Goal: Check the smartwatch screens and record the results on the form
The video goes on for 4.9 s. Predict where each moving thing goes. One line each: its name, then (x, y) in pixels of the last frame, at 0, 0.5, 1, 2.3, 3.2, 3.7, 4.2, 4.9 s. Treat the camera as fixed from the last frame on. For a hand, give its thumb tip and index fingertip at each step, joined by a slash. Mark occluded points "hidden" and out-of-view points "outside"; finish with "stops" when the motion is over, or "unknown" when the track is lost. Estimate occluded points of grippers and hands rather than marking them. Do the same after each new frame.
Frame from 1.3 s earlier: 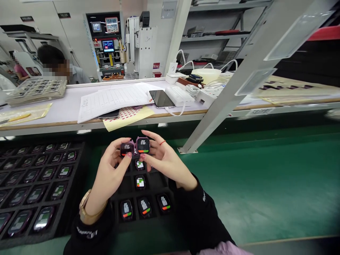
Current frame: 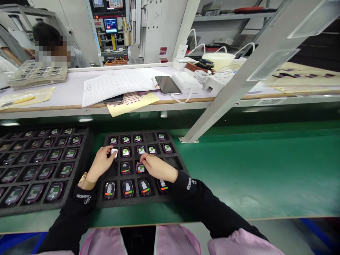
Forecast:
purple smartwatch: (114, 152) (111, 154) (117, 149) (125, 160) (124, 180) (112, 172) (103, 166) (121, 162)
purple smartwatch: (140, 167) (140, 165) (143, 159) (132, 161) hidden hidden (145, 160) (151, 156)
left hand: (115, 151)/(114, 147) (116, 161)/(114, 149) (119, 152)/(120, 142) (122, 162)/(131, 159) (136, 186)/(136, 164) unknown
right hand: (143, 160)/(140, 163) (141, 156)/(140, 161) (143, 165)/(142, 153) (132, 160)/(137, 161) unknown

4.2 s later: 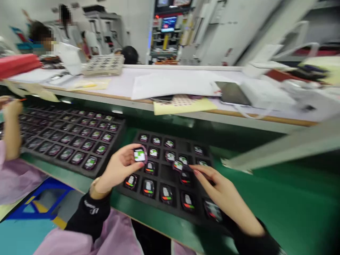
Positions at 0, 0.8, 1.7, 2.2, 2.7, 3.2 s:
purple smartwatch: (140, 154) (153, 157) hidden hidden (191, 123) (189, 128)
purple smartwatch: (179, 165) (184, 164) hidden hidden (222, 127) (214, 133)
left hand: (145, 164)/(141, 146) (159, 165)/(155, 149) unknown
right hand: (198, 176)/(194, 171) (177, 168)/(181, 159) unknown

